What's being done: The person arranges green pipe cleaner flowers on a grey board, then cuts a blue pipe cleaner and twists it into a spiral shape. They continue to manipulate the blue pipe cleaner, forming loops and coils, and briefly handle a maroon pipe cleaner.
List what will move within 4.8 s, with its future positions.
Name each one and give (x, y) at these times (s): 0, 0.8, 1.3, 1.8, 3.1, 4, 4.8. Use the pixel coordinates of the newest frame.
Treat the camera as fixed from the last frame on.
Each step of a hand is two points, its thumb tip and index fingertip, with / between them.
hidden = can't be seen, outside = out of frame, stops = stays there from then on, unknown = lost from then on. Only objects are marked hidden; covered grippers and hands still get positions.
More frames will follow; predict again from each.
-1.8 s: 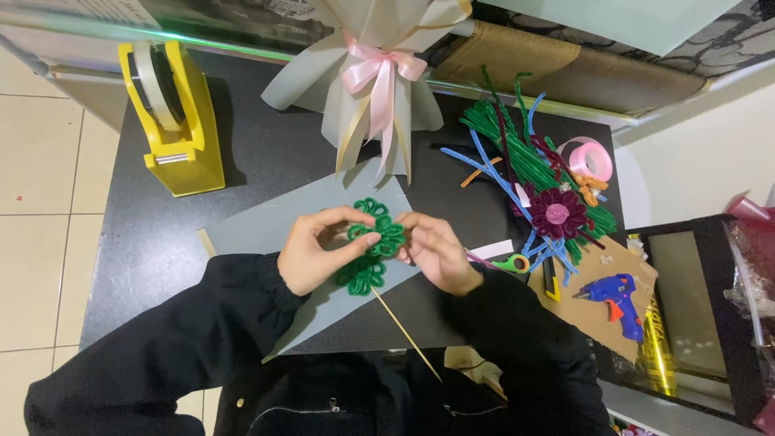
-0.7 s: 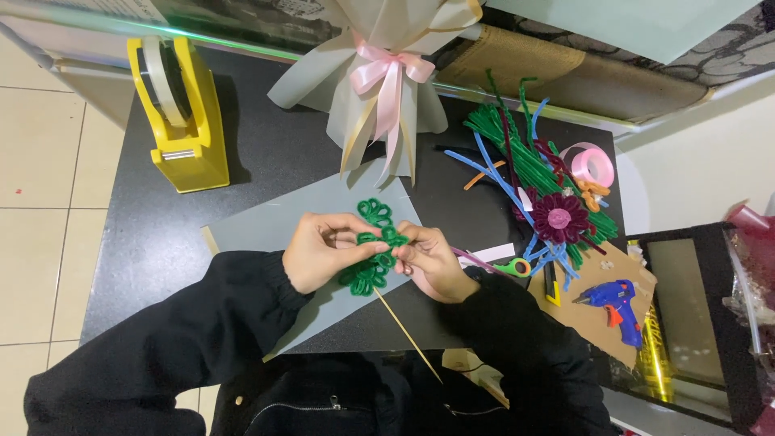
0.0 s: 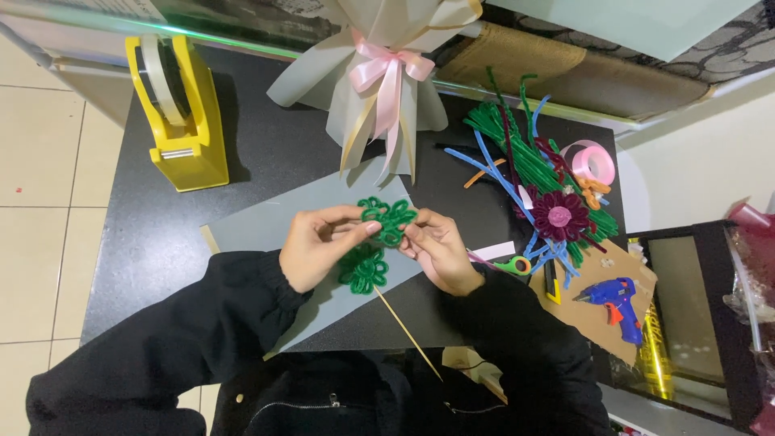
green pipe cleaner flower: (389, 222) (380, 240) (380, 244) (385, 215) (380, 242) (380, 226) (380, 235)
left hand: (377, 227)/(379, 214) (378, 244)/(375, 241) (380, 249)/(381, 245) (382, 224)/(384, 210) (379, 248)/(352, 215) (373, 237)/(372, 218) (374, 220)/(378, 218)
right hand: (407, 228)/(406, 230) (397, 248)/(400, 248) (398, 243)/(402, 252) (404, 227)/(406, 224) (397, 242)/(396, 249) (396, 231)/(390, 211) (388, 236)/(391, 227)

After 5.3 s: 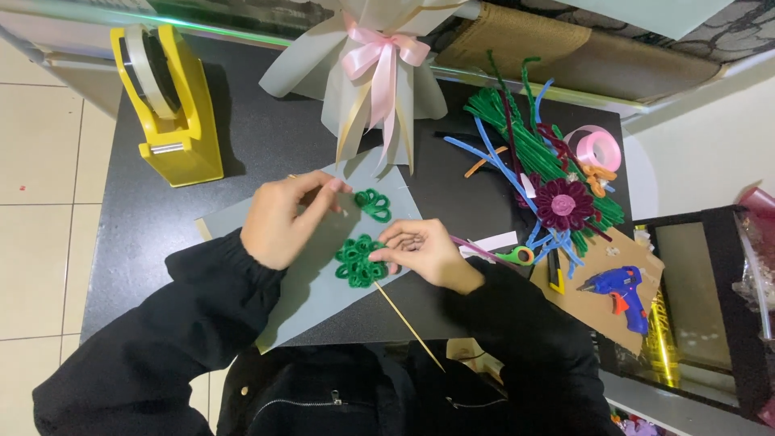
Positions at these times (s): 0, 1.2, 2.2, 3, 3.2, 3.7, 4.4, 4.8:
green pipe cleaner flower: hidden (383, 217) (383, 217) (425, 189) hidden hidden hidden hidden
green flower on wooden skewer: (362, 260) (368, 271) (366, 262) (364, 286) (366, 275) (484, 193) (478, 188) (478, 188)
long blue pipe cleaner: (511, 177) (511, 177) (511, 177) (511, 177) (511, 177) (511, 177) (513, 173) (703, 208)
left hand: (339, 180)/(346, 195) (371, 259)/(374, 240) (366, 282)/(370, 240) (377, 285)/(378, 270) (380, 274)/(380, 259) (356, 210)/(354, 184) (358, 224)/(369, 206) (362, 230)/(379, 223)
right hand: (377, 257)/(377, 247) (438, 219)/(440, 203) (564, 409)/outside (448, 202)/(436, 194) (465, 244)/(459, 220) (519, 246)/(510, 232) (517, 187)/(520, 184) (663, 199)/(673, 200)

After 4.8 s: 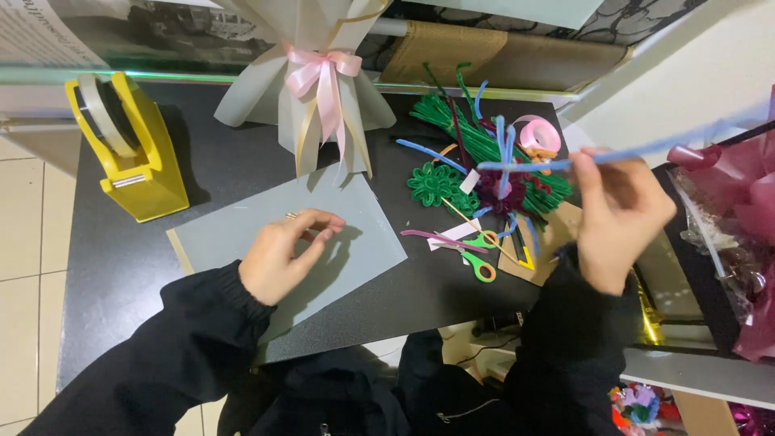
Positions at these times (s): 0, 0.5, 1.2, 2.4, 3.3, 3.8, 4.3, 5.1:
long blue pipe cleaner: (612, 156) (460, 212) (476, 224) (388, 244) (423, 257) (487, 198) (372, 251) (505, 185)
short folded blue pipe cleaner: (504, 151) (387, 237) (326, 224) (363, 258) (389, 255) (462, 202) stops
left hand: (326, 231)/(342, 223) (356, 278)/(361, 215) (343, 236)/(353, 225) (345, 240)/(347, 229) (334, 234)/(334, 216) (348, 245)/(345, 228) (354, 254)/(356, 241) (340, 252)/(356, 245)
right hand: (578, 155)/(586, 154) (465, 210)/(466, 202) (528, 219)/(534, 209) (378, 255)/(376, 252) (403, 270)/(407, 264) (471, 217)/(487, 210) (358, 258)/(352, 243) (512, 201)/(509, 191)

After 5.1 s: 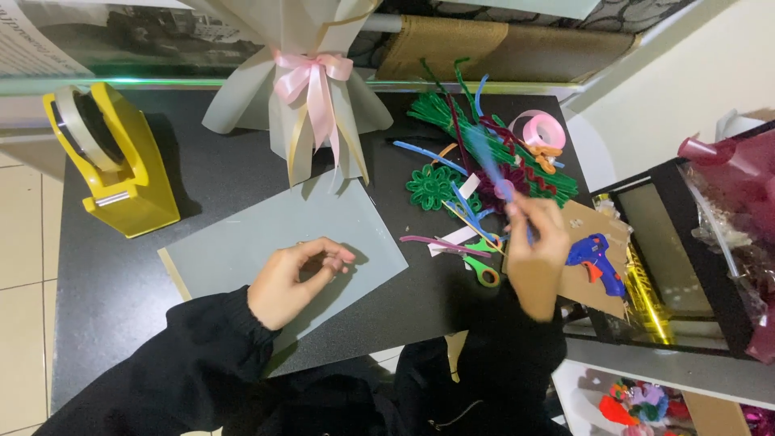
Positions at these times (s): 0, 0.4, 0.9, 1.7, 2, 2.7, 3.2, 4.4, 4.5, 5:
long blue pipe cleaner: (506, 194) (337, 258) (333, 237) (314, 224) (301, 267) (346, 293) (522, 268) (435, 312) (419, 306) (391, 324)
green-handled scissors: (469, 253) (469, 253) (469, 253) (469, 253) (469, 253) (469, 253) (469, 253) (407, 268) (388, 258) (349, 270)
left hand: (335, 266)/(352, 259) (356, 282)/(364, 262) (316, 227)/(316, 216) (345, 267)/(347, 222) (300, 228)/(321, 260) (347, 290)/(342, 325) (346, 298)/(353, 319) (353, 312)/(374, 288) (349, 310)/(366, 283) (355, 296)/(369, 266)
right hand: (514, 208)/(510, 198) (354, 273)/(350, 263) (405, 269)/(402, 262) (407, 290)/(396, 287) (370, 307)/(367, 325) (400, 307)/(394, 292) (506, 272)/(503, 271) (462, 260)/(450, 263) (439, 257)/(427, 256) (391, 278)/(369, 285)

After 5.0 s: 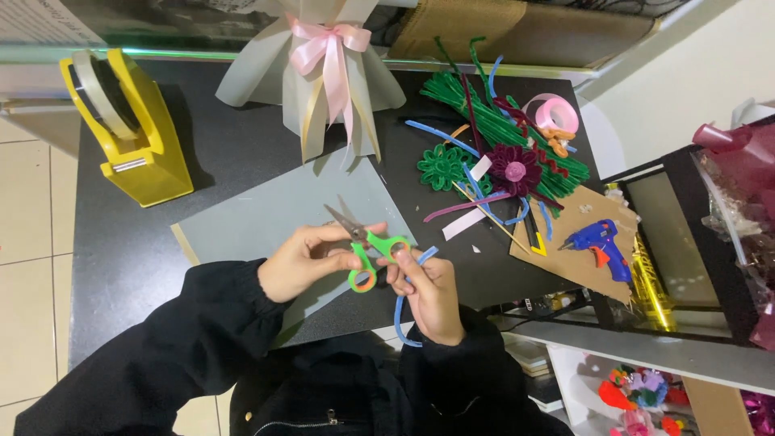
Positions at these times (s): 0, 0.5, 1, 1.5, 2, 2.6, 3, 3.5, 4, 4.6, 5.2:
long blue pipe cleaner: (401, 297) (395, 296) (409, 274) (440, 289) (442, 271) (523, 283) (548, 235) (375, 265) (361, 260) (349, 246) (359, 256)
green-handled scissors: (362, 241) (356, 244) (360, 240) (355, 244) (360, 264) (471, 227) stops
left hand: (368, 265)/(382, 238) (362, 256)/(375, 235) (363, 237)/(378, 234) (367, 256)/(376, 251) (369, 270)/(380, 264) (351, 230)/(364, 228) (348, 231)/(364, 227) (371, 273)/(381, 265) (374, 275)/(380, 283) (352, 237)/(373, 217) (359, 267)/(358, 281)
right hand: (402, 252)/(380, 258) (383, 264)/(369, 286) (376, 269)/(384, 240) (422, 245)/(418, 234) (399, 255)/(401, 248) (508, 232)/(517, 225) (565, 240)/(575, 227) (388, 261)/(386, 264) (370, 248)/(365, 253) (364, 258)/(355, 254) (369, 248)/(363, 249)

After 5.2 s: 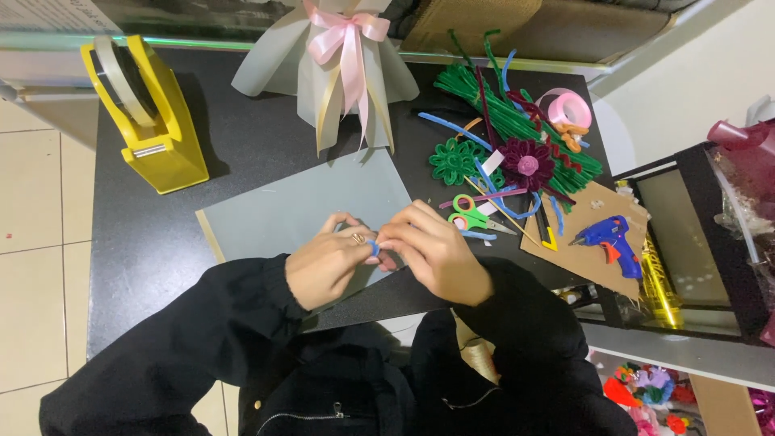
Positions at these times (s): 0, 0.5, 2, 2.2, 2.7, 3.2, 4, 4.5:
left hand: (373, 258)/(371, 272) (381, 258)/(392, 268) (372, 250)/(377, 263) (375, 255)/(381, 268) (379, 256)/(404, 260) (363, 234)/(399, 227) (381, 263)/(399, 269) (372, 240)/(403, 237)
right hand: (385, 238)/(379, 239) (384, 242)/(386, 236) (396, 242)/(385, 246) (393, 240)/(387, 242) (390, 244)/(387, 243) (380, 260)/(375, 254) (393, 247)/(394, 249) (380, 265)/(374, 261)

